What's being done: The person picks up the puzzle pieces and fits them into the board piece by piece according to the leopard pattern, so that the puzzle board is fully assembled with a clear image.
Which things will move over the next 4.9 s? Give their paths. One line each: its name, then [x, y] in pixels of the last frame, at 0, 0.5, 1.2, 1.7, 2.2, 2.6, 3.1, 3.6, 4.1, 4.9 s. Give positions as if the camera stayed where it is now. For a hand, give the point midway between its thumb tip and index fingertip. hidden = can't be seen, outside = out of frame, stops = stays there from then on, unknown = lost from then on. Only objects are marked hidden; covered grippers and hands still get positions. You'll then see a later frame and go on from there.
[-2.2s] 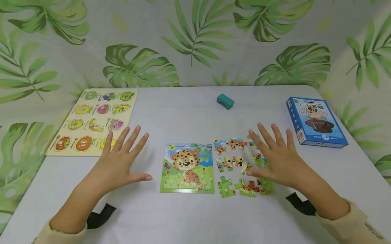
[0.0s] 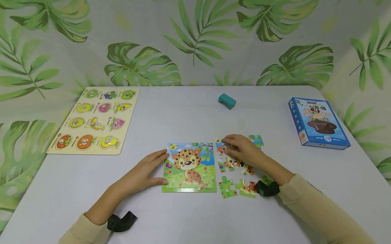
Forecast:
corner puzzle piece with yellow logo: [221, 145] [221, 137] [175, 150] stops
right hand: [225, 146] [225, 139] [185, 150] [184, 155] [181, 153] [180, 153] [188, 151] [238, 135] [245, 138] [243, 144]

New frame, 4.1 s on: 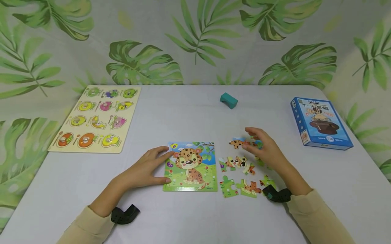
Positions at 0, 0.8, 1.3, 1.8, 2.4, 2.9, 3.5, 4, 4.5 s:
puzzle piece with spotted leopard forehead: [238, 143] [238, 144] [239, 137] [203, 140] [188, 149] stops
left hand: [175, 165] [176, 165] [176, 165] [177, 164] [180, 160] [185, 159] stops
right hand: [246, 137] [244, 144] [244, 140] [211, 143] [196, 151] [195, 153] [196, 152] [224, 138] [257, 132]

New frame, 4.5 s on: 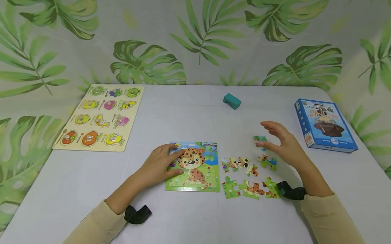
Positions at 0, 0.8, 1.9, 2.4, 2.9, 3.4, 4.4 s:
corner puzzle piece with sky and leaves: [261, 140] [261, 141] [241, 136] [210, 152] [209, 151] [207, 148] [210, 148]
left hand: [187, 160] [187, 160] [192, 160] [203, 163] stops
right hand: [261, 133] [264, 140] [243, 139] [210, 153] [208, 153] stops

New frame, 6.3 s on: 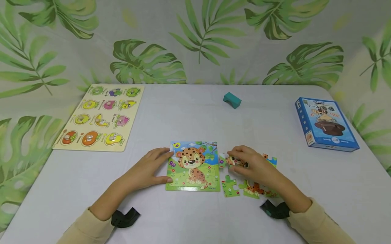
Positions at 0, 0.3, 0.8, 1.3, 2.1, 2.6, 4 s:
puzzle piece with purple flower and leopard eye: [227, 161] [212, 159] [178, 165] stops
left hand: [176, 165] [175, 166] [175, 165] [176, 171] [176, 174] unknown
right hand: [231, 161] [215, 161] [188, 164] [183, 164] [186, 165] [226, 155] [250, 166]

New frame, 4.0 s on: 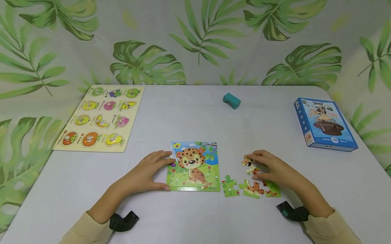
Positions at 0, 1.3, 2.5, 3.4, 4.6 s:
puzzle piece with leopard nose: [250, 165] [252, 164] [197, 164] stops
right hand: [250, 166] [255, 163] [204, 163] [198, 164] [257, 153]

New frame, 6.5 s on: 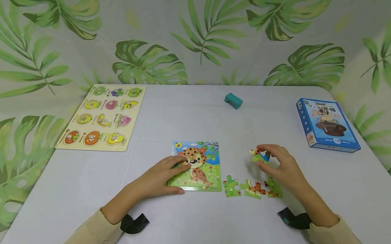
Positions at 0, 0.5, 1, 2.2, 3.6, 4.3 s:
blue and green edge puzzle piece: [260, 156] [216, 163] [210, 164] stops
green grass corner puzzle piece: [232, 187] [232, 187] [232, 187] [232, 187] [233, 187] [226, 180]
right hand: [258, 155] [215, 163] [206, 164] [214, 167] [235, 184] [228, 178]

